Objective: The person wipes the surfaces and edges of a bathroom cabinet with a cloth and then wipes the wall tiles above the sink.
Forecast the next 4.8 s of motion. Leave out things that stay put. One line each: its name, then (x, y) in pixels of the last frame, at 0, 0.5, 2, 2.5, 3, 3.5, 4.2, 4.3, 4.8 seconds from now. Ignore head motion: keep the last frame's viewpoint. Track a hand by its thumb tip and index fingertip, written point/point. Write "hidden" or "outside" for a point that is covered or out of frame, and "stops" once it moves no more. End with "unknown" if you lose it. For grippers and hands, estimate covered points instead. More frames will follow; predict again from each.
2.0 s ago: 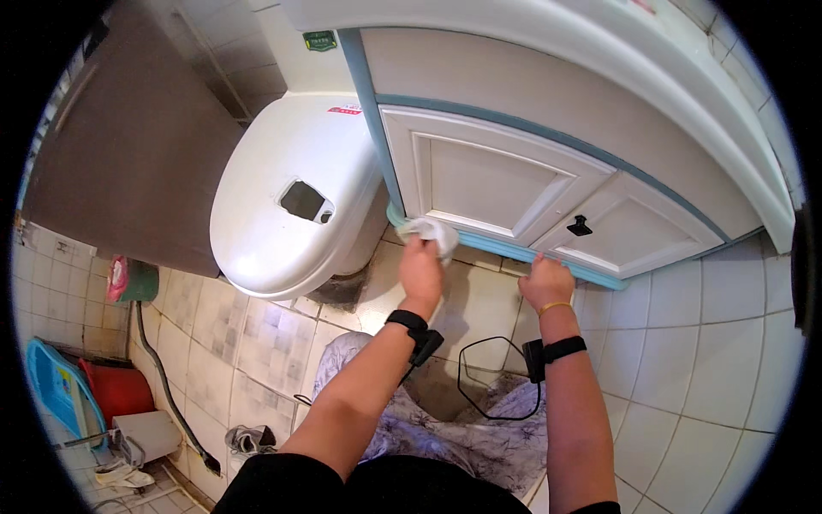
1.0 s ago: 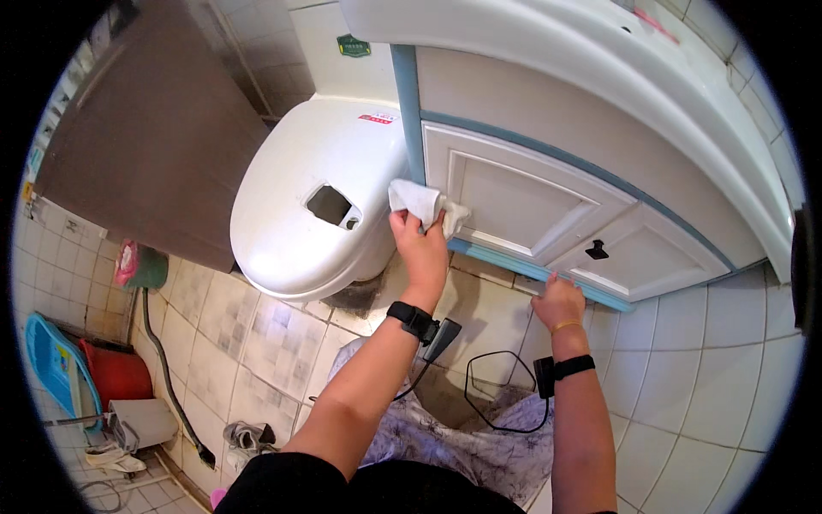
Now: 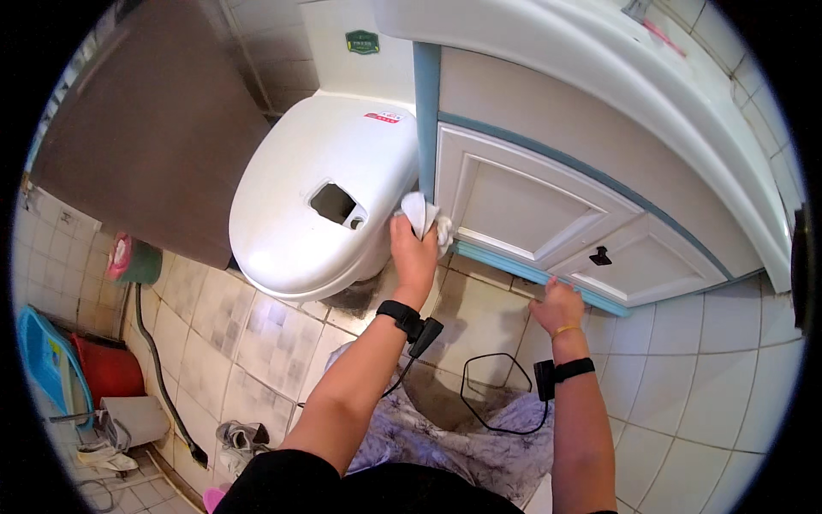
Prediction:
white cleaning cloth: (424, 216) (423, 203) (419, 215) (485, 256) (477, 242) (460, 234) (489, 245) (506, 249) (530, 248)
left hand: (431, 225)/(416, 216) (427, 210)/(414, 205) (421, 220)/(409, 212) (476, 263)/(470, 252) (472, 255)/(464, 242) (456, 254)/(463, 238) (485, 263)/(494, 247) (502, 267)/(512, 255) (523, 265)/(531, 244)

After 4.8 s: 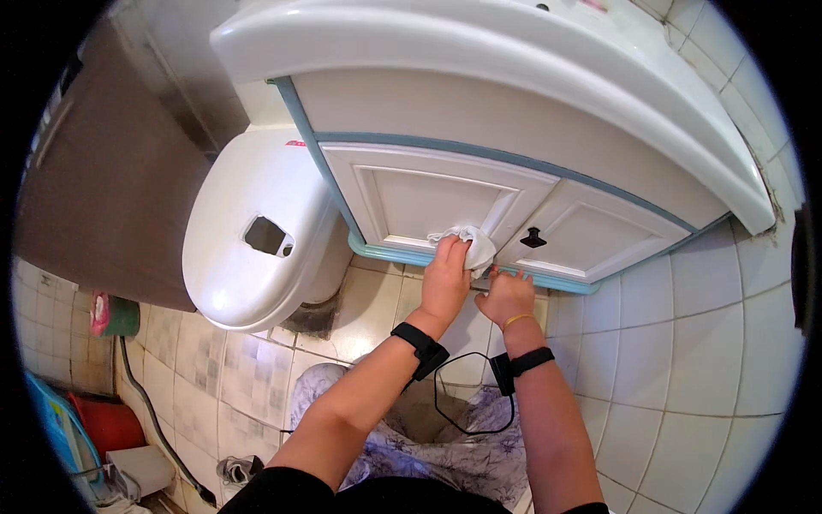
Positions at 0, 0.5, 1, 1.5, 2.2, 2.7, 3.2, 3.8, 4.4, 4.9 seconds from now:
white cleaning cloth: (470, 244) (480, 244) (488, 228) (476, 242) (496, 208) (435, 239) (420, 241) (428, 237) (416, 199) (411, 229)
left hand: (467, 263)/(469, 239) (471, 263)/(481, 243) (477, 249)/(485, 233) (469, 255)/(477, 241) (482, 232)/(495, 215) (436, 256)/(443, 244) (415, 250)/(421, 240) (424, 237)/(419, 226) (412, 211)/(403, 200) (402, 232)/(392, 220)

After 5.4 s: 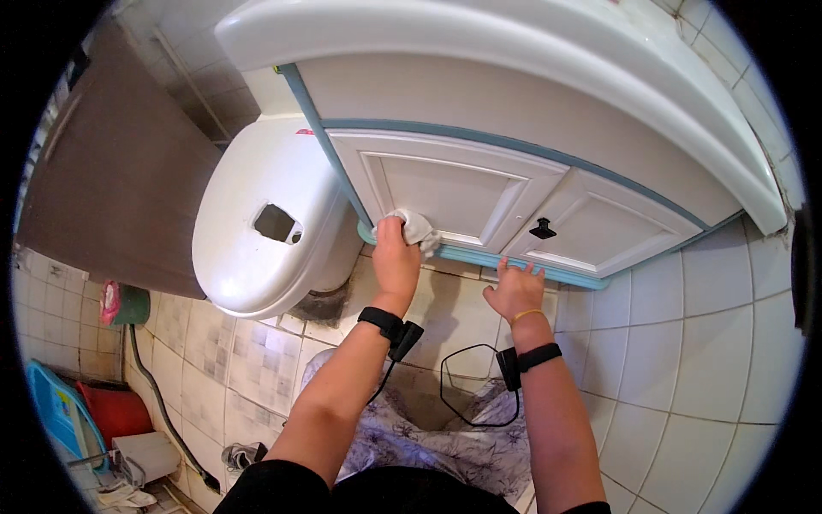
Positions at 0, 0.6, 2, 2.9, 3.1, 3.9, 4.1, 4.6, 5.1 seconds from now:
white cleaning cloth: (415, 229) (471, 243) (459, 255) (454, 252) (485, 259) (460, 254) (507, 262) (492, 258) (505, 284)
left hand: (409, 237)/(403, 222) (462, 255)/(467, 240) (452, 277)/(459, 260) (456, 273)/(459, 266) (486, 280)/(490, 271) (465, 274)/(470, 270) (502, 281)/(504, 278) (494, 278)/(496, 276) (492, 282)/(499, 259)
right hand: (492, 290)/(506, 260) (490, 293)/(505, 262) (493, 296)/(505, 260) (505, 306)/(508, 275) (506, 306)/(509, 277) (520, 319)/(527, 290) (513, 320)/(521, 292) (515, 322)/(524, 292) (537, 293)/(546, 262)

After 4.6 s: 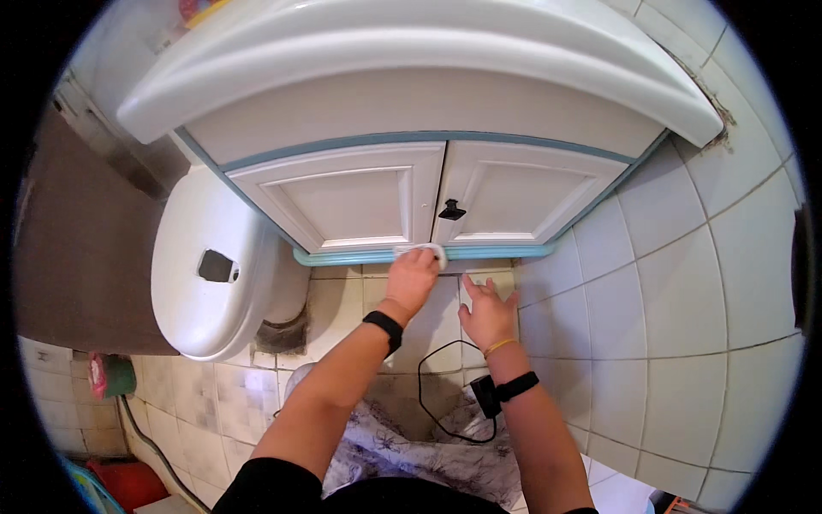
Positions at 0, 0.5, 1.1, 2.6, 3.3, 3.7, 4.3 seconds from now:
white cleaning cloth: (428, 251) (439, 272) (485, 226) (514, 181) (572, 209) (546, 226) (569, 207)
left hand: (434, 270)/(436, 267) (423, 273)/(427, 249) (426, 259)/(423, 240) (390, 317)/(392, 298) (394, 319)/(396, 307) (410, 326)/(412, 313) (411, 335)/(414, 324)
right hand: (466, 307)/(468, 277) (472, 274)/(477, 241) (494, 245)/(516, 231) (524, 184)/(526, 179) (578, 207)/(584, 201) (561, 210)/(568, 209) (573, 205)/(578, 202)

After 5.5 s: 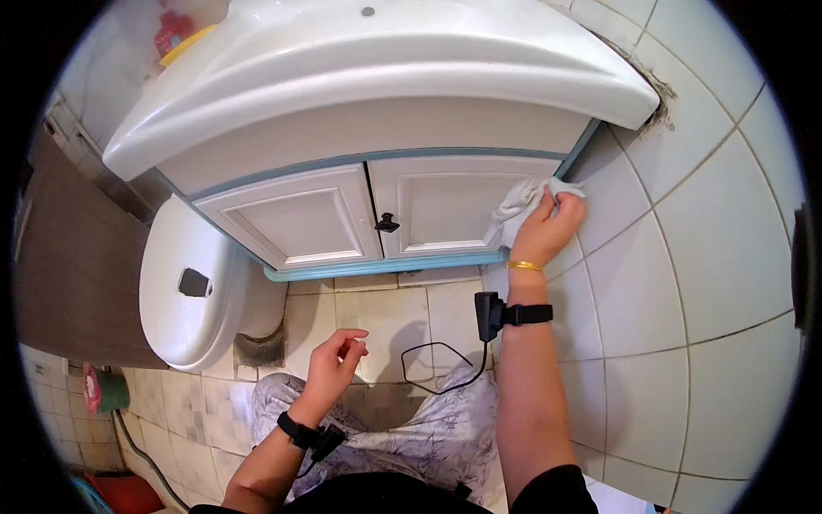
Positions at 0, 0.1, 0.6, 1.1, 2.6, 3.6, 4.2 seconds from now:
white cleaning cloth: (528, 200) (517, 215) (503, 246) (480, 259) (473, 216) (437, 188) (420, 210)
left hand: (361, 344)/(364, 336) (362, 347)/(365, 337) (355, 352)/(358, 341) (355, 355)/(358, 346) (348, 349)/(352, 341) (340, 351)/(344, 344) (337, 353)/(342, 346)
right hand: (547, 191)/(554, 194) (537, 206)/(543, 209) (515, 236)/(522, 237) (473, 256)/(484, 257) (480, 218)/(480, 210) (445, 204)/(439, 192) (427, 208)/(423, 197)

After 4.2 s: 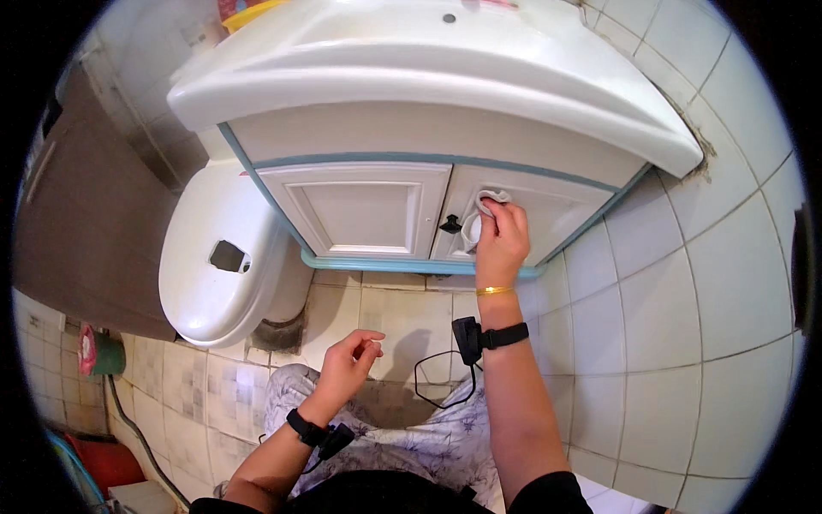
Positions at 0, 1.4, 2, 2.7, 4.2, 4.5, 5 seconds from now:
white cleaning cloth: (479, 216) (481, 248) (465, 244) (454, 262) (526, 271) (531, 272) (524, 273)
left hand: (375, 345)/(380, 338) (374, 349)/(378, 344) (372, 350)/(376, 343) (366, 351)/(369, 344) (381, 349)/(384, 341) (391, 349)/(394, 340) (396, 349)/(399, 341)
right hand: (485, 215)/(484, 204) (491, 239)/(492, 232) (473, 233)/(470, 224) (461, 247)/(457, 241) (526, 277)/(530, 269) (535, 264)/(530, 274) (536, 265)/(519, 278)

